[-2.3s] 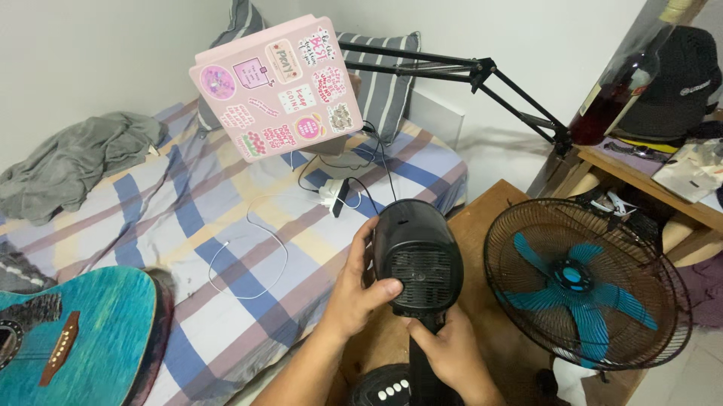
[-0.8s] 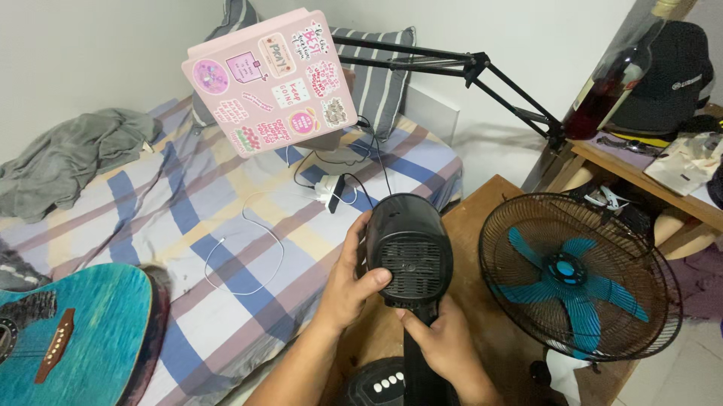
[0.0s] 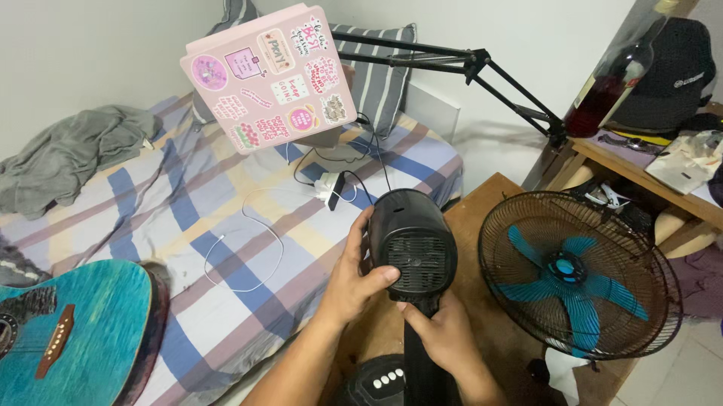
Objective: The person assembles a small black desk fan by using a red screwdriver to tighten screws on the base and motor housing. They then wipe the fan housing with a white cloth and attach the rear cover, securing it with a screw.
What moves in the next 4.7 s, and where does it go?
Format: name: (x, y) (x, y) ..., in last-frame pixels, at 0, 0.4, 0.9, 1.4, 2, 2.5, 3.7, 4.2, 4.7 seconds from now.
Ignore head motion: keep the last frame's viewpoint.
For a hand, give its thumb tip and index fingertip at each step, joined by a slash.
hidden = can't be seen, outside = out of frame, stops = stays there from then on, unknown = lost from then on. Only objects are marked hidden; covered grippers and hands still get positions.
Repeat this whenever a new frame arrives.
black desk fan body: (417, 277) (418, 276) (415, 273) (412, 273) (416, 280) (421, 294) (424, 313) (431, 315) (428, 320)
left hand: (394, 273)/(372, 208) (397, 270)/(372, 208) (394, 263)/(372, 208) (388, 260)/(371, 209) (390, 269)/(376, 212) (391, 284)/(374, 218) (401, 297)/(378, 223) (407, 294)/(382, 223) (412, 303)/(383, 229)
right hand: (401, 303)/(406, 289) (401, 302)/(406, 288) (399, 303)/(404, 288) (397, 306)/(409, 289) (400, 310)/(410, 287) (430, 337)/(449, 295) (490, 386)/(490, 381) (521, 363)/(525, 353) (449, 327)/(450, 319)

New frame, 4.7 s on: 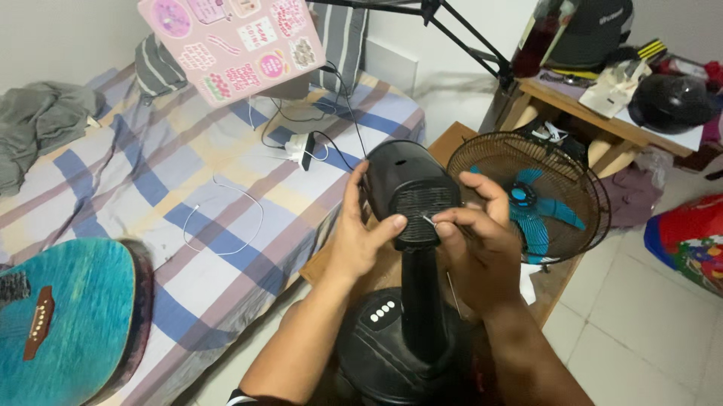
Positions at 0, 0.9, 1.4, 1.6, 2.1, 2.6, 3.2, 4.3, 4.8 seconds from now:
black desk fan body: (417, 235) (414, 236) (416, 241) (415, 244) (415, 245) (416, 249) stops
small silver screw: (428, 220) (421, 217) (422, 220) (421, 223) (421, 226) (422, 230) (422, 233) (415, 236) (420, 234)
left hand: (403, 220)/(368, 163) (403, 221)/(366, 164) (404, 227)/(367, 167) (406, 228)/(368, 169) (406, 229)/(368, 170) (408, 236)/(370, 174) stops
right hand: (438, 226)/(438, 220) (430, 225)/(437, 212) (423, 226)/(430, 219) (422, 228)/(430, 221) (422, 242)/(438, 219) (425, 236)/(430, 230) (429, 240)/(432, 229) (429, 245)/(430, 232) (440, 241)/(453, 238)

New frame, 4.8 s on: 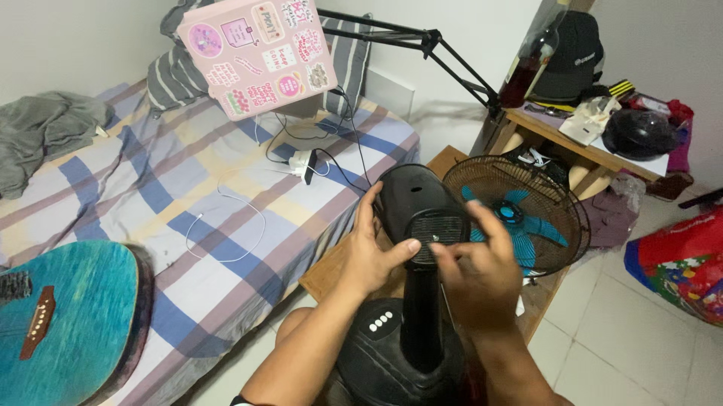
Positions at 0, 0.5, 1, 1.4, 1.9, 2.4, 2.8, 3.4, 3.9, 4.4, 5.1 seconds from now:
black desk fan body: (423, 256) (419, 247) (423, 248) (427, 256) (422, 269) (421, 271) (419, 272) (419, 271) (419, 273) (418, 276) (418, 279)
red-handled screwdriver: (450, 312) (460, 334) (548, 352) (610, 377) (589, 356) (588, 353) (597, 354) (593, 351) (592, 344) (593, 345) (609, 355)
left hand: (416, 243)/(379, 186) (406, 232)/(369, 178) (412, 231)/(371, 179) (424, 239)/(373, 184) (431, 246)/(377, 186) (433, 248)/(379, 187) (434, 248)/(379, 188) (434, 248)/(377, 187) (433, 249)/(378, 188) stops
right hand: (444, 247)/(456, 244) (468, 366)/(473, 351) outside/(568, 388) outside outside outside outside outside/(699, 402) outside/(692, 395) outside/(695, 392) outside/(707, 397)

